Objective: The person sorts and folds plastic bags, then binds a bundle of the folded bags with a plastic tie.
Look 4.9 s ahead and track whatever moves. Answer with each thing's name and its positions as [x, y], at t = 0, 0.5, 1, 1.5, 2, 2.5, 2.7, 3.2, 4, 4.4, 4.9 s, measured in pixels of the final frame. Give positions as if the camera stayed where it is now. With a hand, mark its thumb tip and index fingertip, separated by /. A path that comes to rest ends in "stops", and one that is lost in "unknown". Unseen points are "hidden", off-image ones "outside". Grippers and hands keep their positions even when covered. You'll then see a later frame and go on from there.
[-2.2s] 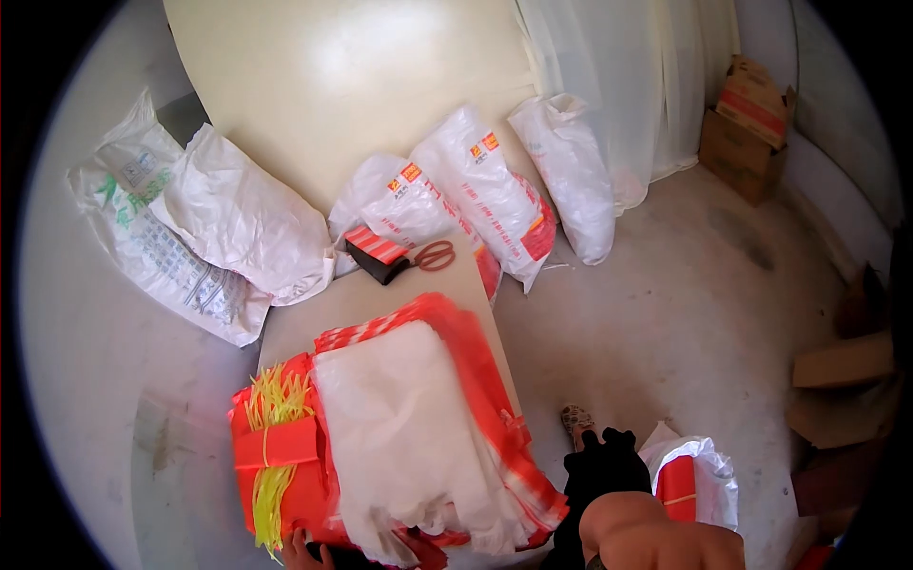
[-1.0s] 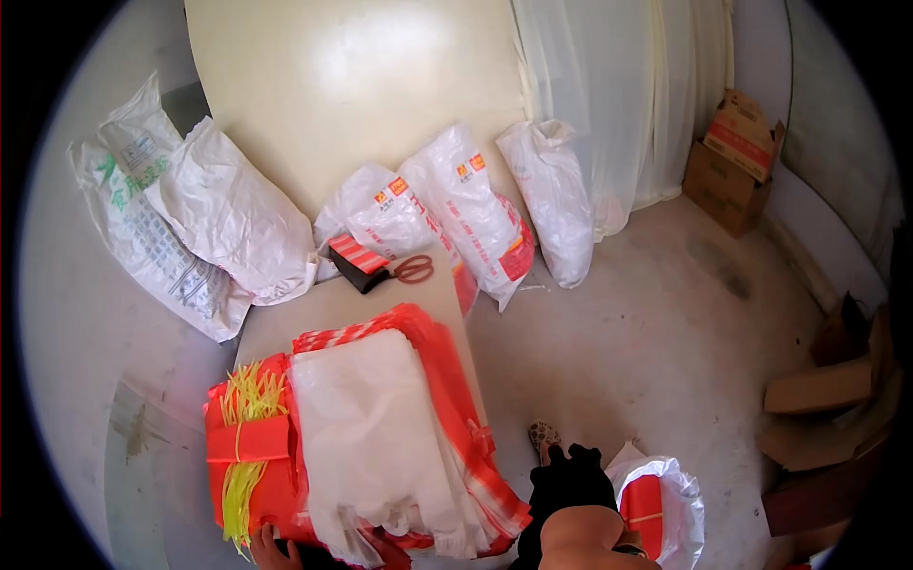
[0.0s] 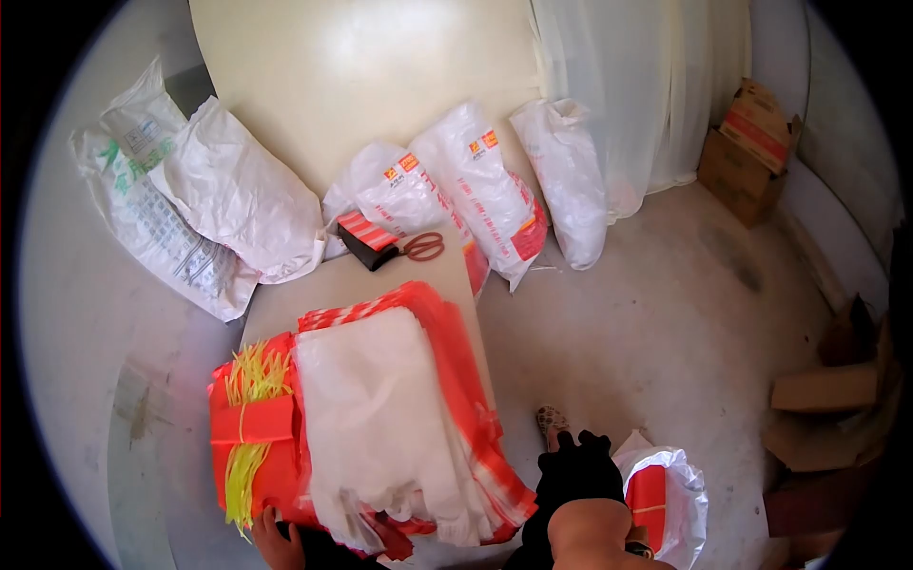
right hand: outside outside outside outside outside outside outside [663, 563]/outside [659, 556]/[676, 567] [662, 550]/[676, 564] [660, 553]/outside

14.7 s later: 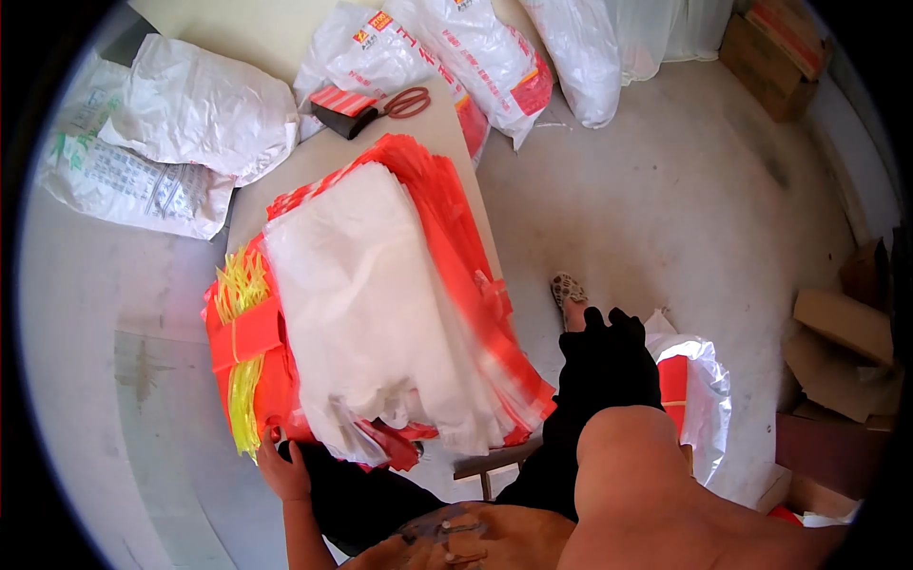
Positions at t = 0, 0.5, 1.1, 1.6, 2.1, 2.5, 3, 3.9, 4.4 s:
white plastic bags: [358, 296] [358, 296] [358, 296] [358, 296] [358, 296] [293, 350] [298, 346] [288, 336] [286, 333]

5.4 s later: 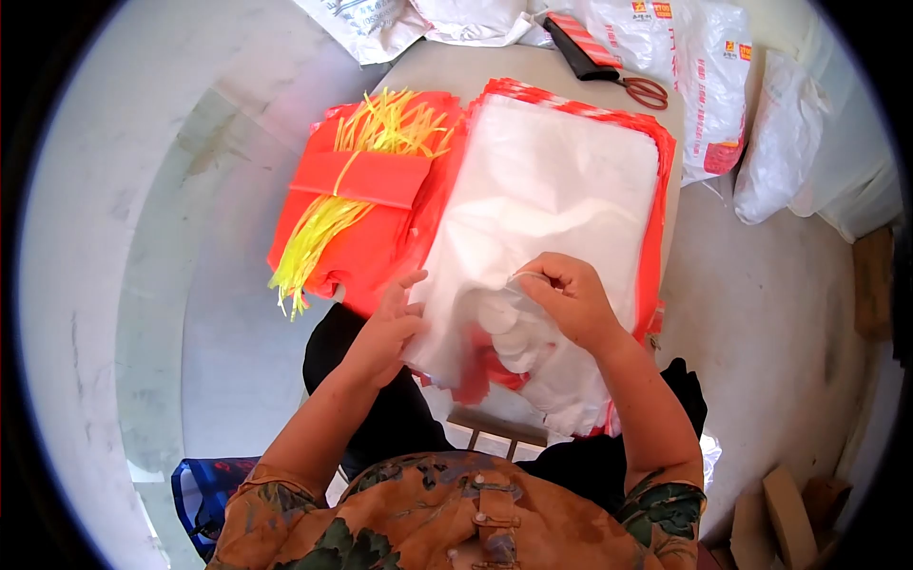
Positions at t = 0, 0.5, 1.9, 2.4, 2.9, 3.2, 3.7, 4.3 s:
left hand: [425, 327]/[426, 277] [413, 344]/[409, 307] [464, 310]/[474, 291] [504, 314]/[512, 296] [504, 307]/[508, 295] [505, 283]/[500, 284] stops
right hand: [523, 283]/[518, 286] [526, 348]/[508, 336] [528, 326]/[521, 321] [531, 308]/[525, 298] [557, 284]/[550, 270] [606, 280]/[603, 270] [612, 326]/[631, 293] [583, 354]/[618, 316]

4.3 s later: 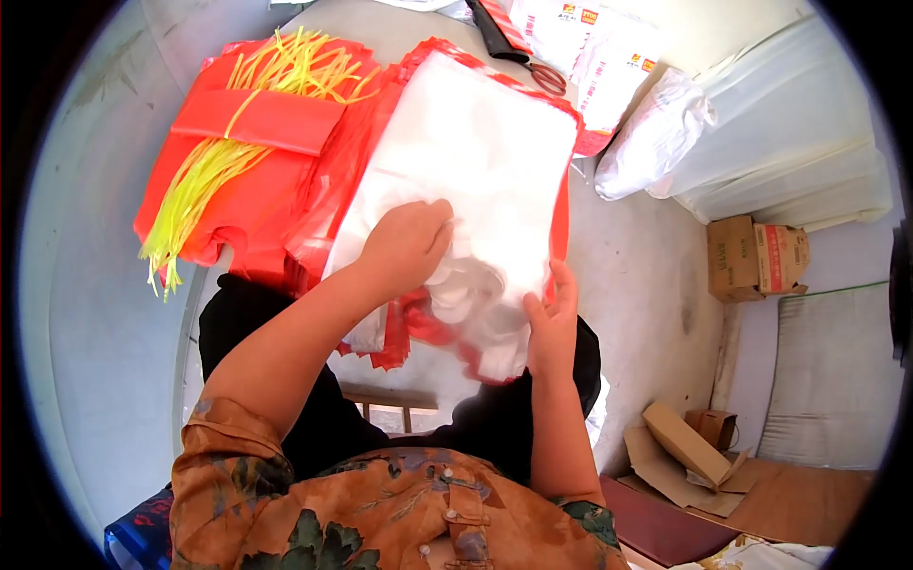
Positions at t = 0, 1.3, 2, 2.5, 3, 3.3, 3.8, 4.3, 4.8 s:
left hand: [445, 228]/[437, 228] [436, 279]/[438, 270] [439, 274]/[442, 265] [446, 261]/[443, 254] [433, 265]/[451, 250] [423, 264]/[444, 249] [422, 244]/[440, 233] [403, 255]/[414, 239] [412, 210]/[404, 197]
right hand: [523, 297]/[546, 263] [486, 250]/[478, 221] [466, 243]/[465, 209] [479, 248]/[475, 229] [472, 274]/[464, 261] [470, 273]/[464, 258] [474, 263]/[465, 235] [485, 268]/[472, 241] [511, 223]/[501, 206]

